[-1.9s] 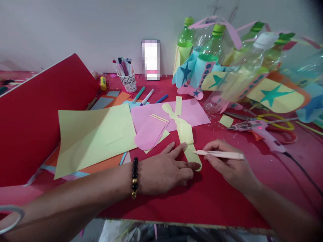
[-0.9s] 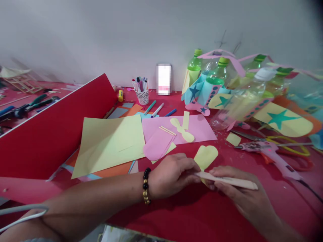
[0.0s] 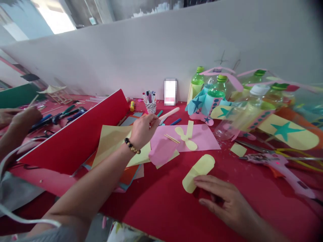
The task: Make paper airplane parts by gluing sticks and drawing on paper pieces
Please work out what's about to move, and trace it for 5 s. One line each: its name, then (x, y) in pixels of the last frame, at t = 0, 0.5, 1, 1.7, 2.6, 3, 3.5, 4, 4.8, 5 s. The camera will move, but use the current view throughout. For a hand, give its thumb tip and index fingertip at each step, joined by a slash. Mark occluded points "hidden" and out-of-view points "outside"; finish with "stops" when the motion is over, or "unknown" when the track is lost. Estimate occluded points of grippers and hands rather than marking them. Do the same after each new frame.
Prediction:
peach marker: (168, 114) (164, 117) (162, 118) (159, 119) stops
white marker with purple end: (167, 118) (171, 115) (175, 113) (228, 180) (249, 173) (250, 177) (246, 182) (233, 165) (250, 182) (240, 185)
yellow rounded paper strip: (198, 173) (201, 174) (206, 167) (206, 167) (206, 167) (206, 167) (206, 167) (206, 167) (205, 175) (200, 169)
left hand: (159, 122)/(158, 124) (163, 122)/(160, 122) (173, 120)/(170, 126) (231, 164)/(222, 157) (206, 156)/(200, 155) (220, 178)/(208, 174) (222, 181)/(210, 179) (213, 169)/(204, 168) (198, 205)/(209, 192) (198, 204)/(209, 189)
right hand: (202, 199)/(194, 186) (205, 196)/(198, 184) (213, 190)/(207, 182) (226, 182)/(220, 190) (241, 176)/(236, 176) (234, 177)/(232, 173) (232, 181)/(233, 179) (232, 181)/(237, 175) (234, 175)/(226, 173) (219, 180)/(219, 180)

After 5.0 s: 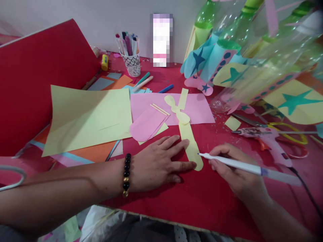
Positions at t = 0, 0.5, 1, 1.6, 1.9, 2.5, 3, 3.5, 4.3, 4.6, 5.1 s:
white marker with purple end: (237, 164) (229, 162) (225, 161) (225, 167) (228, 163) (225, 162) (232, 166) (224, 162) (231, 169) (225, 167) (223, 167)
right hand: (211, 157)/(211, 157) (205, 155)/(205, 155) (204, 154)/(204, 155) (202, 160)/(202, 164) (205, 156)/(205, 157) (203, 155)/(203, 157) (207, 156)/(207, 160) (203, 155)/(203, 156) (205, 159)/(204, 162) (201, 160)/(202, 162) (200, 159)/(201, 161)

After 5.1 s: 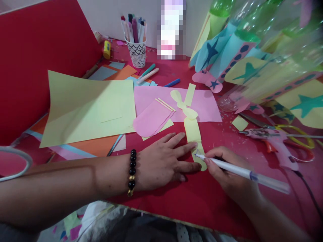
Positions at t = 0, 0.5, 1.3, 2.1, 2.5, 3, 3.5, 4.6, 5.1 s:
white marker with purple end: (231, 167) (240, 162) (243, 166) (231, 167) (233, 170) (250, 169) (240, 166) (229, 168) (228, 168)
right hand: (207, 158)/(207, 160) (215, 152)/(216, 157) (216, 156)/(218, 162) (209, 159)/(209, 162) (208, 161)/(208, 165) (219, 159)/(220, 163) (215, 158)/(216, 163) (206, 160)/(205, 159) (206, 160)/(204, 159)

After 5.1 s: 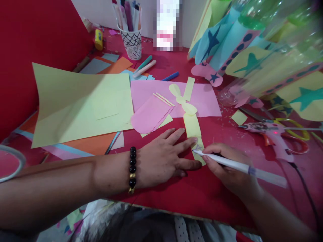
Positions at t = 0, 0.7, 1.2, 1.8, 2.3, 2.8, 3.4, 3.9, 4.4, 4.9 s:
white marker with purple end: (228, 162) (231, 163) (242, 163) (244, 160) (239, 160) (235, 166) (236, 167) (233, 166) (238, 166) (240, 168)
right hand: (205, 155)/(204, 154) (208, 155)/(207, 157) (216, 155)/(217, 160) (218, 149)/(218, 154) (214, 150)/(215, 154) (210, 156)/(210, 160) (210, 157)/(210, 160) (208, 158)/(208, 161) (212, 155)/(212, 158) (215, 159)/(214, 160)

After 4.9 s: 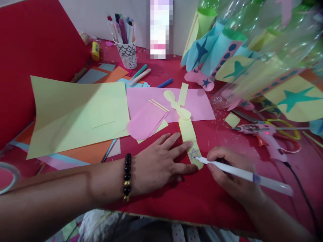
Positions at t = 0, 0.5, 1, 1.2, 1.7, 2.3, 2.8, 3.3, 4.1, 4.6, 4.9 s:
white marker with purple end: (233, 170) (230, 164) (226, 163) (226, 162) (227, 163) (229, 167) (226, 168) (227, 167) (229, 169) (233, 167) (237, 168)
right hand: (210, 162)/(209, 163) (210, 157)/(210, 158) (207, 156)/(207, 157) (207, 155)/(207, 157) (208, 155)/(209, 158) (207, 158)/(208, 160) (205, 159)/(205, 161) (207, 159)/(207, 162) (208, 161)/(208, 166) (211, 159)/(211, 163) (212, 160)/(213, 164)

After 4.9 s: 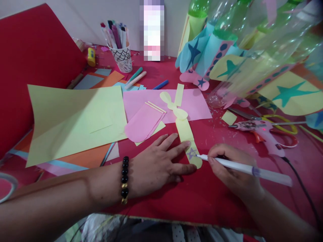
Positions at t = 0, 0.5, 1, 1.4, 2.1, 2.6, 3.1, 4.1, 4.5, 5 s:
white marker with purple end: (234, 165) (231, 165) (228, 163) (231, 164) (234, 165) (231, 165) (228, 162) (227, 163) (223, 165) (226, 166)
right hand: (210, 159)/(211, 163) (209, 158)/(210, 163) (209, 157)/(210, 163) (209, 157)/(210, 162) (210, 157)/(212, 163) (208, 159)/(209, 163) (208, 154)/(208, 159) (206, 156)/(205, 160) (205, 156)/(205, 161) (206, 158)/(206, 162)

